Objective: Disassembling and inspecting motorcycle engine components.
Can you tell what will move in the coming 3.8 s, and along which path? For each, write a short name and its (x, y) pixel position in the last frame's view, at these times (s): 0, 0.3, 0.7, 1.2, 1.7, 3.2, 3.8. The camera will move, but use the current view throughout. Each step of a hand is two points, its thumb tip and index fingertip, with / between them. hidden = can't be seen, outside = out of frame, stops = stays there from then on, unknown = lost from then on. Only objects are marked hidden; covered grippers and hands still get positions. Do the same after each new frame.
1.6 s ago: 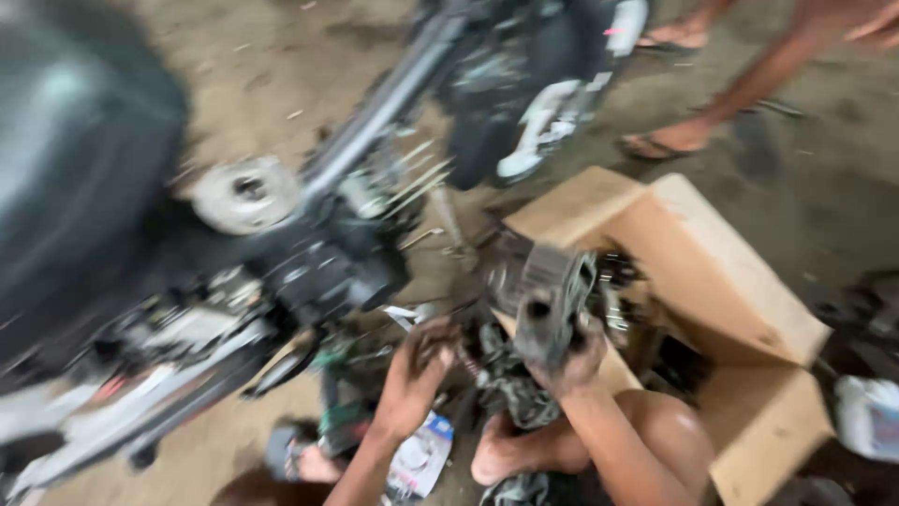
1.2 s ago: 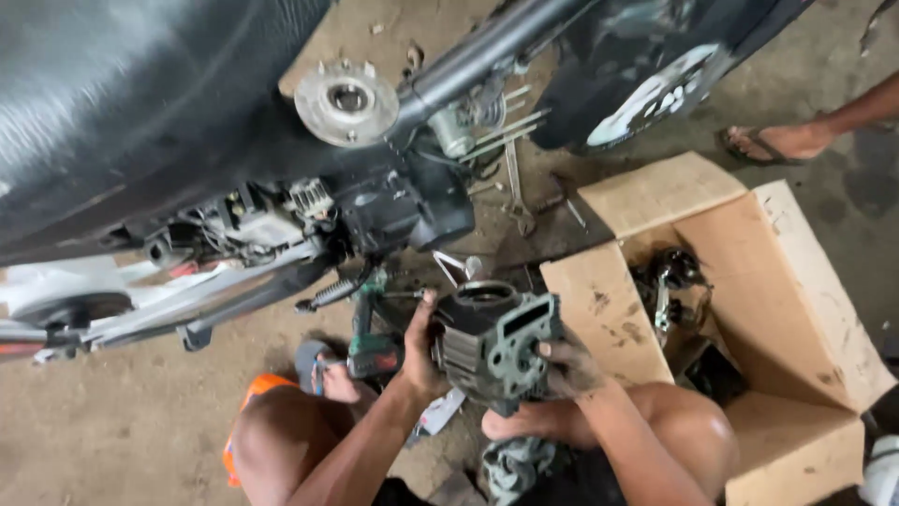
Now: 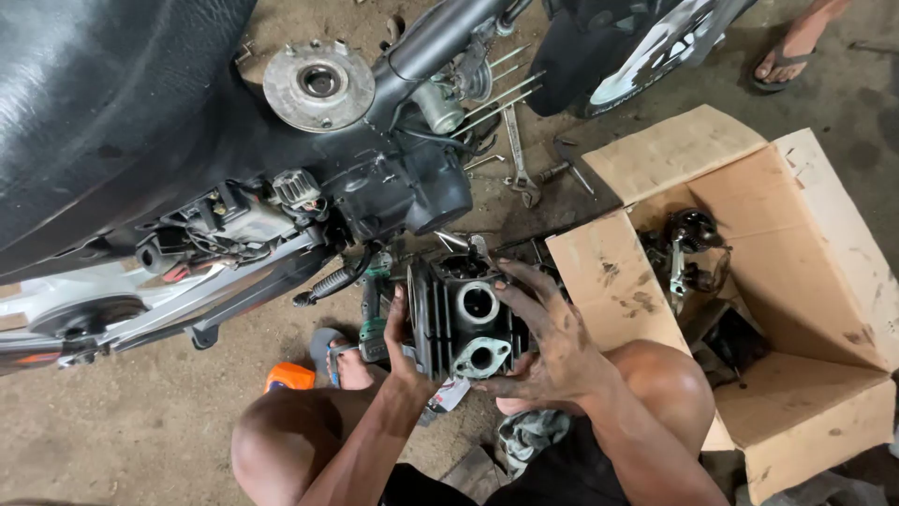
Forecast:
motorcycle cylinder head: (466, 320) (459, 322) (473, 310) (471, 309) (462, 307) (480, 313) (467, 300)
left hand: (399, 293)/(431, 285) (393, 297)/(421, 288) (406, 290)/(431, 285) (403, 274)/(450, 275) (403, 295)/(428, 284) (444, 312)/(437, 289) (417, 313)/(430, 308)
right hand: (474, 386)/(495, 287) (507, 353)/(494, 258) (527, 317)/(495, 268) (499, 342)/(488, 263) (516, 341)/(507, 248) (526, 307)/(517, 248) (523, 284)/(507, 271)

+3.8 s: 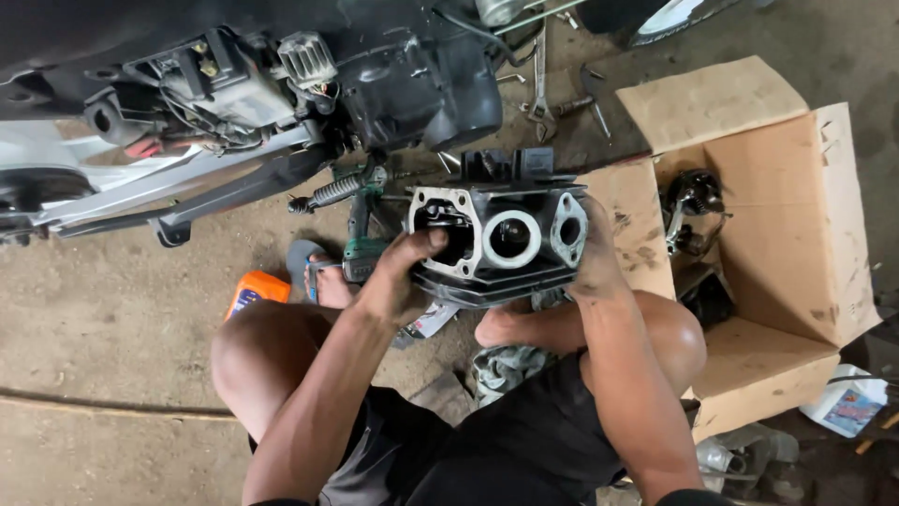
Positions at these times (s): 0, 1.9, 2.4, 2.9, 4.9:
motorcycle cylinder head: (499, 236) (510, 190) (501, 191) (518, 226) hidden
left hand: (438, 245)/(449, 241) (442, 201)/(464, 210) (429, 214)/(454, 206) (448, 247)/(472, 232) unknown

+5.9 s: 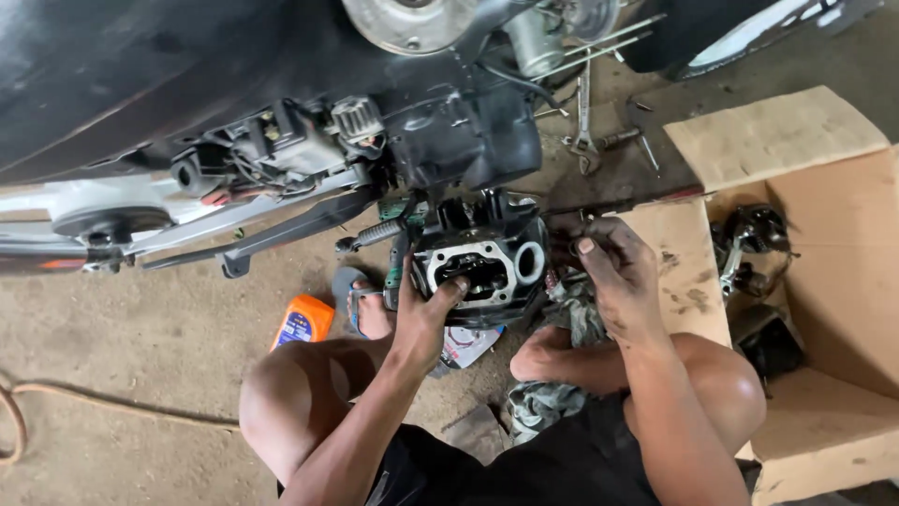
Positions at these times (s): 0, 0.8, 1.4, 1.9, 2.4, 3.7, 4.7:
motorcycle cylinder head: (480, 267) (449, 288) (442, 293) (425, 290) (442, 296) (450, 266) (476, 274)
left hand: (466, 282)/(426, 242) (452, 305)/(439, 285) (424, 311)/(416, 282) (409, 297)/(408, 283) (434, 306)/(408, 270) (423, 285)/(414, 261) (443, 298)/(443, 256)
right hand: (588, 241)/(579, 239) (525, 303)/(527, 303) (524, 290)/(520, 285) (570, 312)/(576, 306) (486, 300)/(483, 300) (432, 327)/(432, 323) (732, 413)/(769, 387)

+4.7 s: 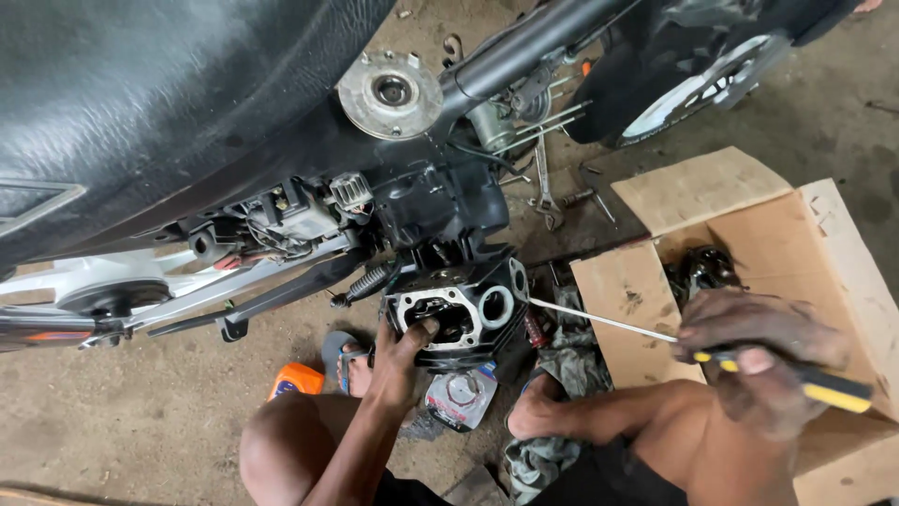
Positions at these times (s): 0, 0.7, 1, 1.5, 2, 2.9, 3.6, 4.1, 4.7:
motorcycle cylinder head: (457, 306) (461, 294) (471, 289) (502, 351) (498, 367) (442, 337) (436, 332) (432, 328) (424, 323)
yellow and black screwdriver: (709, 351) (641, 298) (527, 252) (521, 280) (504, 288) (513, 379) (514, 379) (506, 358) (495, 357)
left hand: (429, 329)/(424, 295) (452, 305)/(410, 289) (478, 313)/(425, 294) (462, 319)/(465, 313) (454, 320)/(462, 297) (379, 312)/(401, 301) (368, 317)/(381, 320) (361, 318)/(379, 313) (355, 316)/(377, 299)
right hand: (685, 381)/(704, 348) (639, 368)/(639, 367) (527, 264)/(519, 249) (525, 291)/(509, 284) (511, 300)/(506, 280) (515, 402)/(497, 379) (540, 415)/(506, 380) (524, 362)/(503, 352) (520, 371)/(496, 352)

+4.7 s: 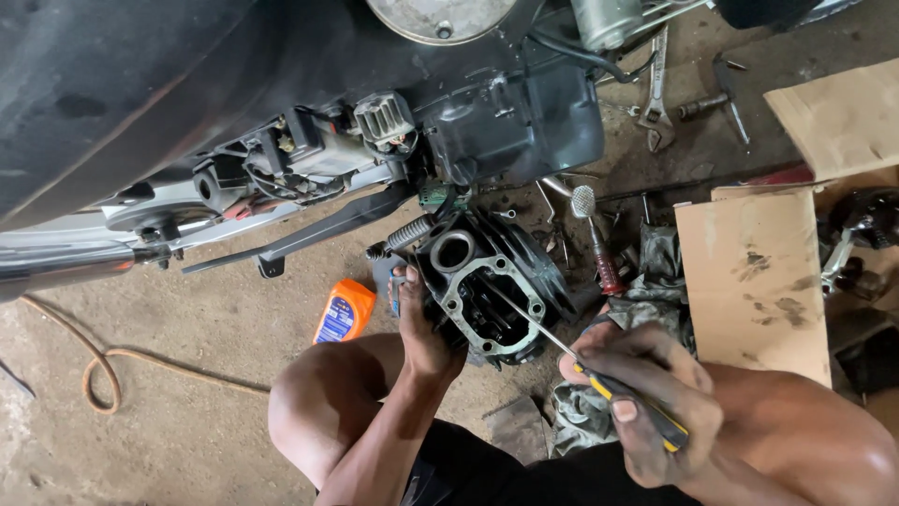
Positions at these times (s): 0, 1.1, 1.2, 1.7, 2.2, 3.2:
yellow and black screwdriver: (583, 368) (544, 335) (543, 339) (546, 324) (553, 329) (569, 329)
left hand: (407, 274)/(436, 252) (400, 277)/(438, 253) (401, 277)/(441, 258) (408, 274)/(441, 253) (403, 274)/(442, 251) (409, 296)/(416, 280)
right hand: (618, 400)/(584, 357) (605, 418)/(570, 359) (643, 440)/(598, 389) (587, 375)/(555, 326) (601, 393)/(568, 333) (587, 357)/(558, 313)

